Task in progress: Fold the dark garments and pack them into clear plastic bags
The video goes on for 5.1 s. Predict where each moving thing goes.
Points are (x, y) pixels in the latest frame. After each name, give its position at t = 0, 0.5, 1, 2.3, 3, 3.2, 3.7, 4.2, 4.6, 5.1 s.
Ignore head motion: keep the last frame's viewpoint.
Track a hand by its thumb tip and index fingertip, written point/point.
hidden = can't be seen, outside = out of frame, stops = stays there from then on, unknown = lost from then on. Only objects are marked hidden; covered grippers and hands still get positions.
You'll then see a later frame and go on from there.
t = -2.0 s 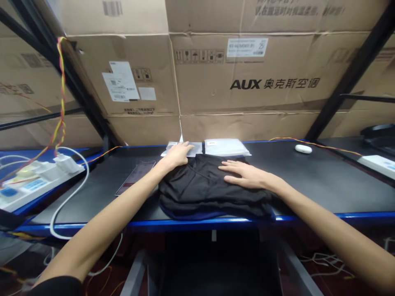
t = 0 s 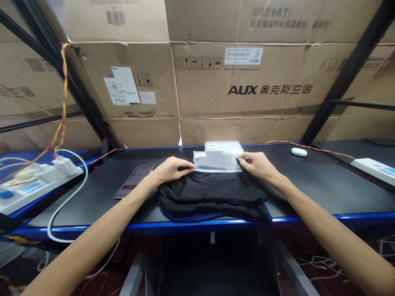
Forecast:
clear plastic bag: (217, 161) (213, 161) (215, 161) (207, 158) (214, 159) (216, 157) (212, 158) (218, 152) (222, 148) (224, 149)
small black garment: (217, 160) (214, 160) (217, 158) (209, 161) (213, 164) (214, 167) (212, 181) (213, 181) (213, 177) (217, 179)
left hand: (191, 170)/(196, 168) (195, 172)/(196, 173) (195, 172)/(197, 173) (203, 172)/(210, 167) (208, 165)/(215, 161) (203, 167)/(215, 166) (192, 188)/(210, 188) (191, 182)/(209, 184) (197, 172)/(211, 169) (200, 186)/(221, 175)
right hand: (240, 160)/(237, 163) (220, 175)/(215, 173) (202, 172)/(205, 175) (231, 168)/(231, 170) (230, 171)/(232, 175) (233, 168)/(235, 172) (233, 166)/(229, 164) unknown

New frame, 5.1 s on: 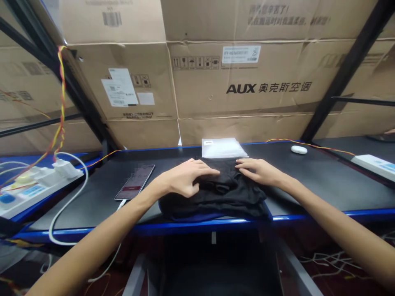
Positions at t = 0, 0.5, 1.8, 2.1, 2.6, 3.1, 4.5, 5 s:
small black garment: (217, 178) (221, 170) (216, 162) (215, 173) (219, 175) (205, 175) (216, 170) (220, 168)
left hand: (200, 186)/(221, 174) (208, 176)/(214, 174) (212, 158)/(211, 149) (195, 174)/(197, 173) (213, 177)/(211, 175) (166, 175)/(163, 178) (186, 176)/(190, 173) (195, 157)/(196, 158)
right hand: (242, 171)/(235, 169) (243, 172)/(236, 169) (237, 179)/(232, 168) (239, 177)/(234, 168) (240, 178)/(234, 168) (243, 177)/(234, 169) (248, 173)/(245, 172) (247, 158)/(246, 160)

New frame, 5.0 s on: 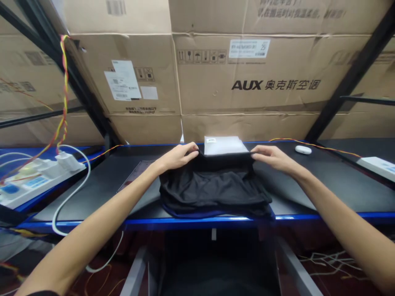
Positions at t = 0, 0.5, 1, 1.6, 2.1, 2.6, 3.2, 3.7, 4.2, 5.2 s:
small black garment: (222, 166) (220, 173) (216, 176) stops
left hand: (198, 154)/(199, 155) (201, 157)/(202, 155) (207, 182)/(211, 164) (208, 185)/(210, 165) unknown
right hand: (251, 157)/(249, 158) (244, 159)/(246, 157) (224, 180)/(217, 165) (222, 186)/(217, 166) unknown

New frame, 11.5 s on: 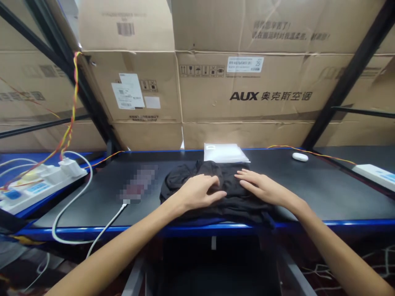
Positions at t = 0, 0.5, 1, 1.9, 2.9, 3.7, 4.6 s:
clear plastic bag: (225, 153) (225, 153) (225, 153) (225, 153) (224, 154) (208, 161) (209, 162)
small black garment: (223, 178) (220, 178) (231, 178) (235, 184) (236, 186) (234, 184) (214, 180)
left hand: (224, 194)/(220, 189) (206, 178)/(191, 185) (223, 174)/(219, 169) (204, 185)/(204, 172) (214, 170)/(215, 163) (199, 176)/(209, 173) (199, 174)/(206, 168)

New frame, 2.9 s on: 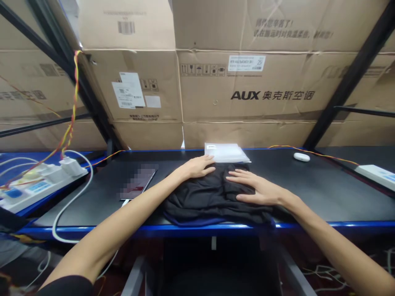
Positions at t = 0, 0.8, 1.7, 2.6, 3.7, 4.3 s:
clear plastic bag: (225, 153) (208, 160) stops
small black garment: (236, 185) (234, 183) (213, 180) (212, 169) hidden (209, 163)
left hand: (214, 169)/(215, 162) (199, 175)/(209, 172) (199, 173)/(206, 168) (199, 176)/(203, 178) stops
right hand: (238, 199)/(226, 179) (241, 195)/(226, 181) (221, 191)/(205, 182) (216, 176)/(213, 169) unknown

